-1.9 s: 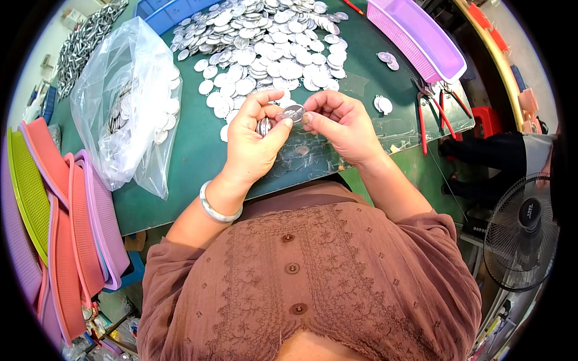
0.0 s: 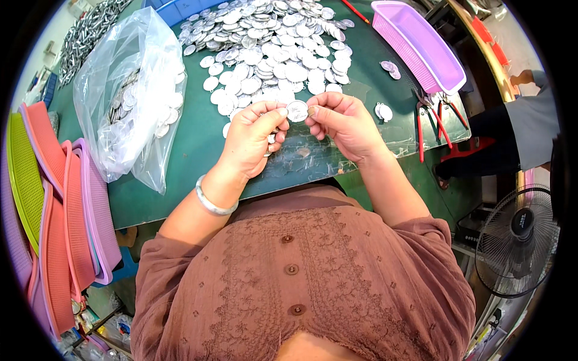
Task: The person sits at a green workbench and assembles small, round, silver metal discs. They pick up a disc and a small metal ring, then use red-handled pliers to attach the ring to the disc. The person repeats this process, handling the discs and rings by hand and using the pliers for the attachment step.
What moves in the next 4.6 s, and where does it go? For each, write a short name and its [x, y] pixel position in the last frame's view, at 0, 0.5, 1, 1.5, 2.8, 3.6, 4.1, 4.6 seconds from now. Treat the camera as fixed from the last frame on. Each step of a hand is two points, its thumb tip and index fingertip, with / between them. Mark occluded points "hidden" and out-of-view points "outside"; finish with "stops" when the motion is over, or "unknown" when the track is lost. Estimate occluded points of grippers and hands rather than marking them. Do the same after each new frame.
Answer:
handful of silver discs: [271, 138] [271, 138] [270, 138] [265, 138] [270, 144] [269, 142] [265, 117] [268, 119]
silver metal disc: [297, 111] [298, 111] [295, 115] [280, 115] hidden hidden hidden hidden
silver metal disc: hidden hidden hidden [330, 90] [289, 113] [283, 109] [284, 113] [291, 112]
left hand: [282, 112]/[285, 110] [282, 111]/[287, 109] [283, 114]/[288, 106] [276, 113]/[286, 102] [290, 118]/[288, 107] [285, 115]/[278, 107] [289, 116]/[281, 110] [292, 118]/[286, 113]
right hand: [315, 109]/[309, 108] [315, 109]/[310, 109] [311, 120]/[305, 109] [333, 95]/[332, 87] [304, 113]/[294, 106] [302, 115]/[297, 113] [304, 114]/[301, 112] [304, 117]/[304, 115]

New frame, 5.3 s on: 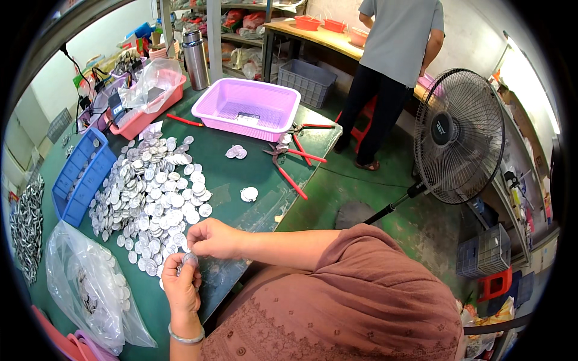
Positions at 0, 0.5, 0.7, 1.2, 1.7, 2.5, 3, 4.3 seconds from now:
right hand: [195, 252]/[195, 253] [197, 251]/[196, 252] [198, 249]/[196, 250] [196, 246]/[195, 245] [198, 252]/[197, 251] [207, 253]/[204, 249] stops

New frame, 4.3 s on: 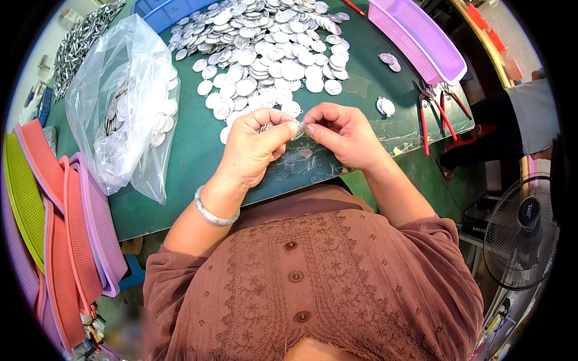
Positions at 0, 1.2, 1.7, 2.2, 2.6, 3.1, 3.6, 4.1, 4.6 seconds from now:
silver metal disc: [299, 130] [295, 107] [285, 119] hidden hidden hidden hidden hidden hidden
silver metal disc: [291, 109] [291, 109] [291, 109] [291, 109] [291, 109] [284, 115] [282, 132] [281, 118] [281, 112]
left hand: [293, 125]/[292, 125] [287, 118]/[289, 116] [285, 116]/[288, 118] [94, 68]/[102, 67] [124, 70]/[122, 62] [281, 120]/[285, 103] [281, 143]/[280, 125] [270, 117]/[273, 115] [267, 116]/[275, 109]
right hand: [309, 131]/[306, 128] [308, 131]/[308, 121] [309, 121]/[306, 112] [328, 115]/[325, 111] [316, 121]/[317, 112] [296, 118]/[296, 108] [303, 122]/[298, 114] [298, 125]/[295, 119] [297, 120]/[295, 113]

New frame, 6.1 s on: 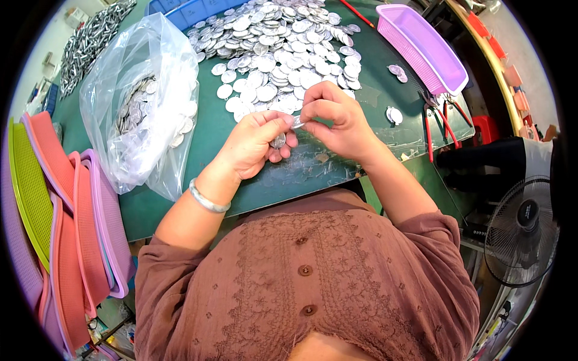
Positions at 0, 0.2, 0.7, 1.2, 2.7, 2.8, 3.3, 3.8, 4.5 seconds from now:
silver metal disc: [296, 122] [292, 114] [295, 115] [290, 120] [273, 118] [271, 122] hidden hidden hidden
silver metal disc: hidden hidden hidden hidden [298, 114] [298, 117] [307, 121] [314, 125] [393, 110]
left hand: [287, 118]/[293, 123] [285, 117]/[288, 115] [288, 119]/[292, 111] [287, 118]/[288, 116] [290, 119]/[292, 113] [290, 120]/[293, 116] [296, 125]/[299, 118] [297, 127]/[303, 120] [295, 127]/[299, 125]
right hand: [308, 125]/[306, 115] [312, 118]/[313, 107] [311, 124]/[312, 118] [310, 122]/[311, 115] [304, 120]/[310, 113] [302, 123]/[306, 115] [313, 127]/[318, 101] [317, 129]/[321, 106] [379, 103]/[383, 97]

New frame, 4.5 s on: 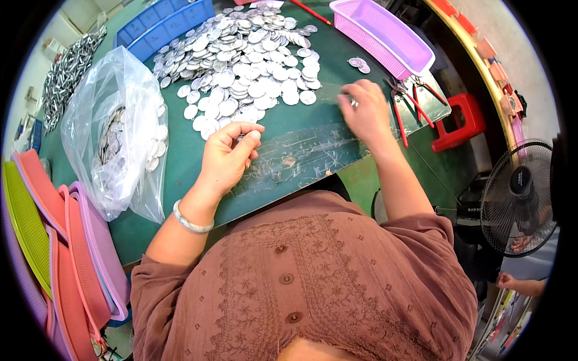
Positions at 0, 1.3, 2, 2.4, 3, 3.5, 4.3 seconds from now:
silver metal disc: hidden [261, 123] [265, 124] [262, 130] [247, 131] [242, 149] hidden
silver metal disc: [308, 97] [308, 97] [308, 97] [308, 97] [308, 97] [276, 102] [239, 127]
left hand: [258, 135]/[262, 133] [252, 130]/[257, 131] [255, 133]/[257, 123] [252, 133]/[258, 122] [249, 133]/[253, 131] [249, 131]/[256, 124] [247, 127]/[247, 116]
right hand: [343, 98]/[346, 92] [277, 123]/[271, 123] [278, 130]/[275, 122] [282, 136]/[274, 125] [290, 113]/[296, 101] [292, 99]/[290, 100] [268, 123]/[261, 119]

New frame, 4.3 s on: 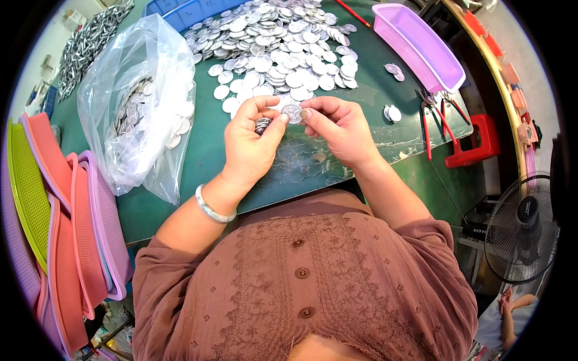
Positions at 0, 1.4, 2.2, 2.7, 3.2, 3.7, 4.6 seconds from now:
silver metal disc: [292, 114] [295, 112] [290, 111] [288, 113] [288, 115] [318, 111] [344, 75]
left hand: [283, 116]/[283, 104] [285, 116]/[297, 105] [287, 118]/[294, 101] [290, 124]/[297, 103] [289, 124]/[298, 102] [289, 121]/[297, 108] [289, 128]/[298, 118]
right hand: [306, 114]/[298, 110] [310, 120]/[310, 113] [305, 125]/[305, 120] [299, 131]/[301, 125] [298, 132]/[300, 128] [330, 120]/[333, 117] [344, 74]/[357, 75]

